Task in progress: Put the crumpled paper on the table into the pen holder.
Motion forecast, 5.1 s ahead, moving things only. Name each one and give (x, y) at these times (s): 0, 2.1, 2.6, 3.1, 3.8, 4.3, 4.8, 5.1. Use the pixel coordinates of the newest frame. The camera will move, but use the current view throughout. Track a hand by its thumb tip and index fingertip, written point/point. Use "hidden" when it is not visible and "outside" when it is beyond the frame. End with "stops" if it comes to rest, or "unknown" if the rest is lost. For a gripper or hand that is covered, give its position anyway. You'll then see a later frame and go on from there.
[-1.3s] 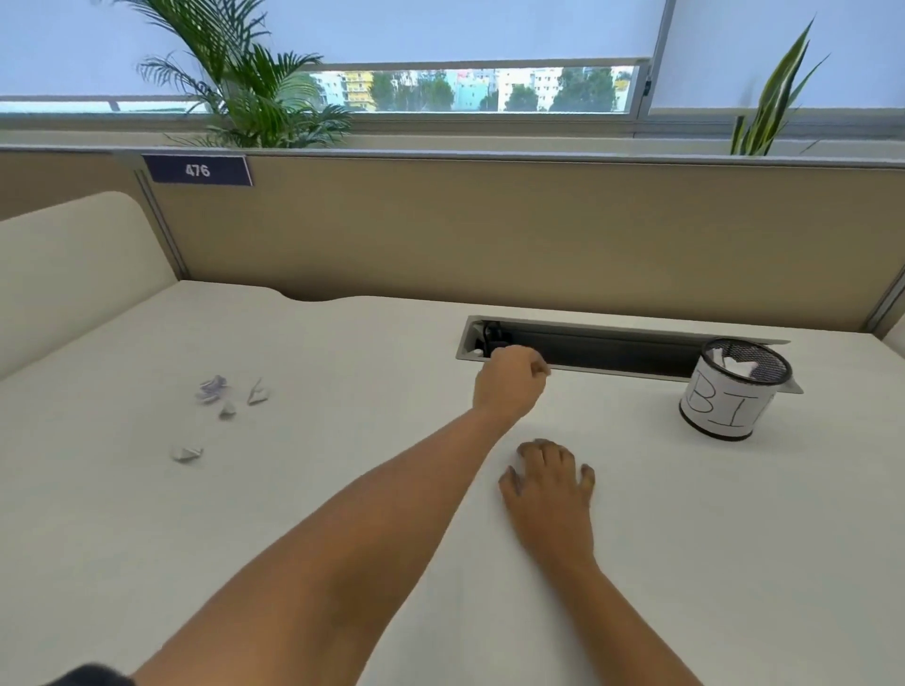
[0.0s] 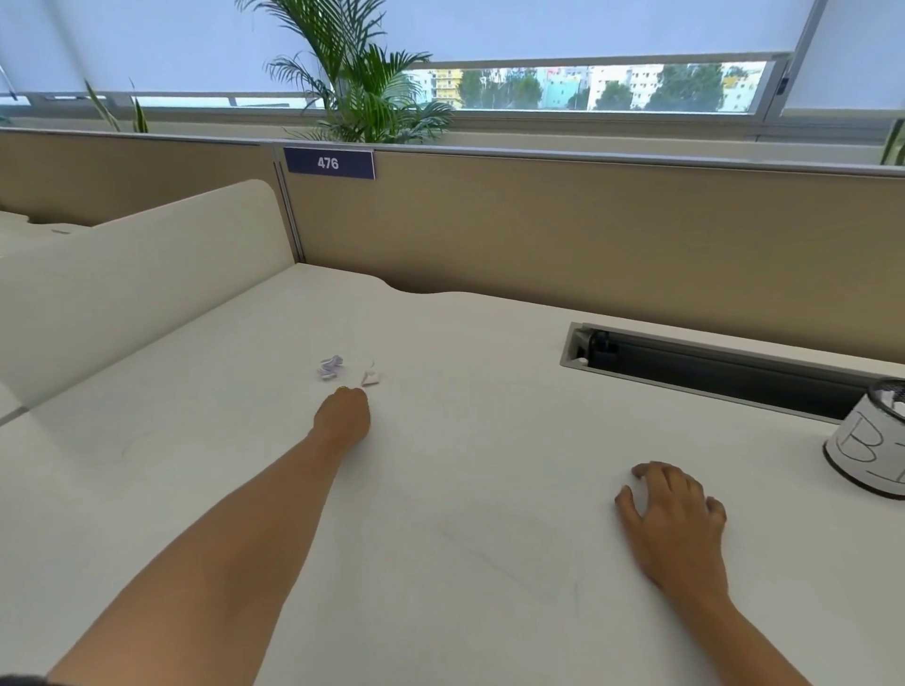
crumpled purple-white paper: (330, 368) (330, 368) (330, 368) (330, 368) (330, 368) (320, 371) (378, 404) (443, 424)
left hand: (349, 408)/(352, 404) outside (545, 418)/(545, 411) (325, 427)/(301, 415) (312, 423)/(284, 409) (312, 423)/(285, 409) (313, 429)/(284, 414) (317, 427)/(292, 413)

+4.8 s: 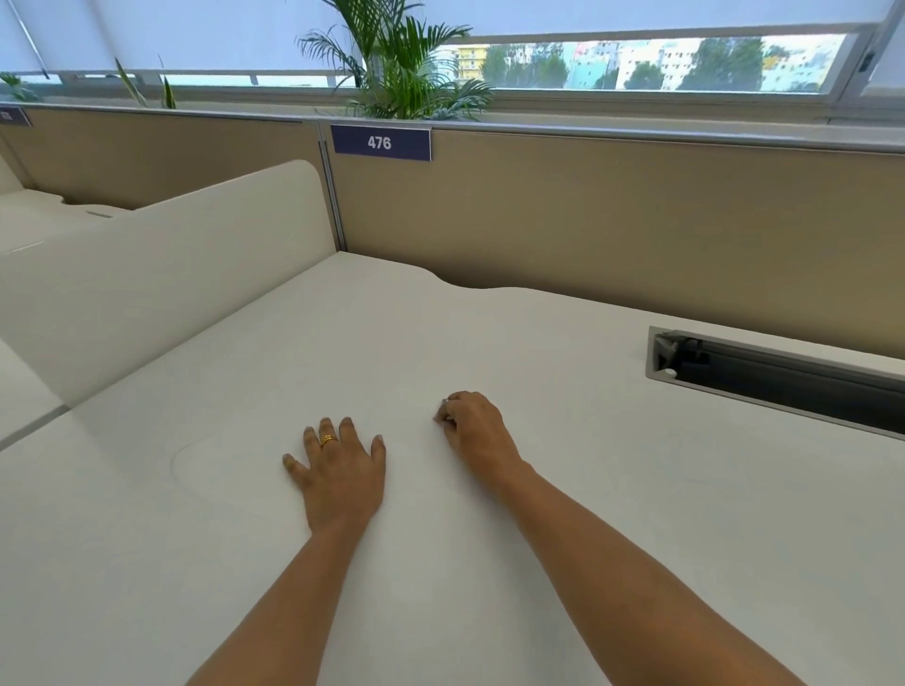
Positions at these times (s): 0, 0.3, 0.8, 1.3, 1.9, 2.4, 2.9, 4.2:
crumpled purple-white paper: (445, 416) (523, 445) (695, 508) outside outside outside hidden hidden
left hand: (376, 444)/(343, 425) (381, 443)/(352, 424) (632, 492)/(601, 445) (759, 525)/(719, 475) (759, 523)/(722, 475) (791, 540)/(718, 478) stops
right hand: (455, 415)/(445, 421) (528, 446)/(517, 448) (717, 513)/(689, 503) outside outside outside outside outside

